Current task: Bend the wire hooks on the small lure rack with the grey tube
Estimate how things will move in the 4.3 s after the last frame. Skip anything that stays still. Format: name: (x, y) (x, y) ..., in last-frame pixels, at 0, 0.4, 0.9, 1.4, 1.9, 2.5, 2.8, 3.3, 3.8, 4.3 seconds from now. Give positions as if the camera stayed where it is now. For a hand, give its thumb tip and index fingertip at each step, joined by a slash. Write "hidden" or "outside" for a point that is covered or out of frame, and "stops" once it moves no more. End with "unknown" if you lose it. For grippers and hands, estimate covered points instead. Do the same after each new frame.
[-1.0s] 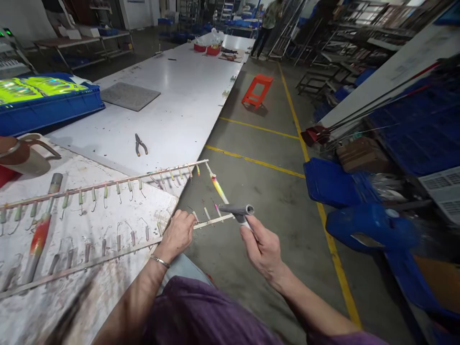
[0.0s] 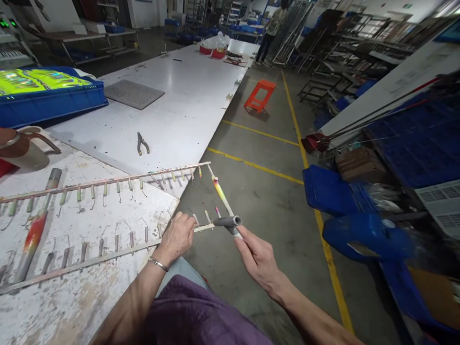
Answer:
grey T-shaped tube tool: (231, 225) (232, 224) (236, 238) (228, 232) (235, 241) (232, 223) (233, 221) (218, 230) (234, 226) (219, 230)

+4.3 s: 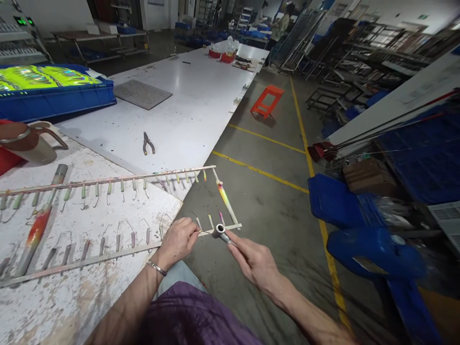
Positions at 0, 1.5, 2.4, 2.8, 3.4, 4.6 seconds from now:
grey T-shaped tube tool: (222, 234) hidden (222, 236) (212, 235) (212, 238) (223, 225)
left hand: (196, 230)/(197, 235) (196, 230)/(199, 235) (195, 230)/(200, 234) (196, 231)/(200, 235) (195, 230)/(199, 235) (186, 222)/(190, 219)

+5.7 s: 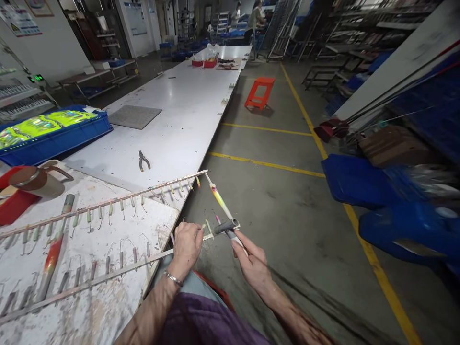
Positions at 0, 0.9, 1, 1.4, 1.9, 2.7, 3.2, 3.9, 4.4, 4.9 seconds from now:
grey T-shaped tube tool: (229, 229) (218, 237) (224, 233) (233, 229) (221, 239) (237, 234) (221, 236) (231, 233) (224, 234) (234, 228)
left hand: (200, 230)/(202, 232) (204, 233)/(210, 238) stops
right hand: (233, 241)/(228, 231) (232, 247)/(221, 233) (233, 247)/(222, 232) (237, 243)/(227, 227) (235, 248)/(224, 233) (240, 247)/(229, 230) (234, 247)/(223, 232) (240, 247)/(230, 231) stops

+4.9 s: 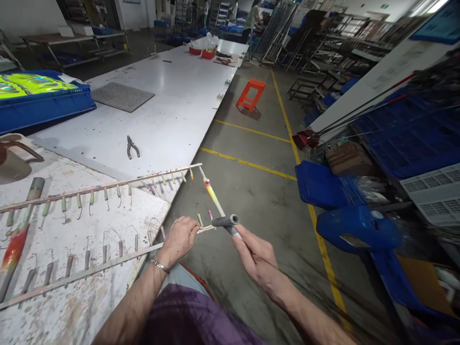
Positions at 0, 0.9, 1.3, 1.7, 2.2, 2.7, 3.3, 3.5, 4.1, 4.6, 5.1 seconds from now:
grey T-shaped tube tool: (228, 224) (217, 228) (228, 220) (225, 225) (224, 223) (226, 223) (235, 223) (219, 229) (219, 229) (228, 230) (228, 229)

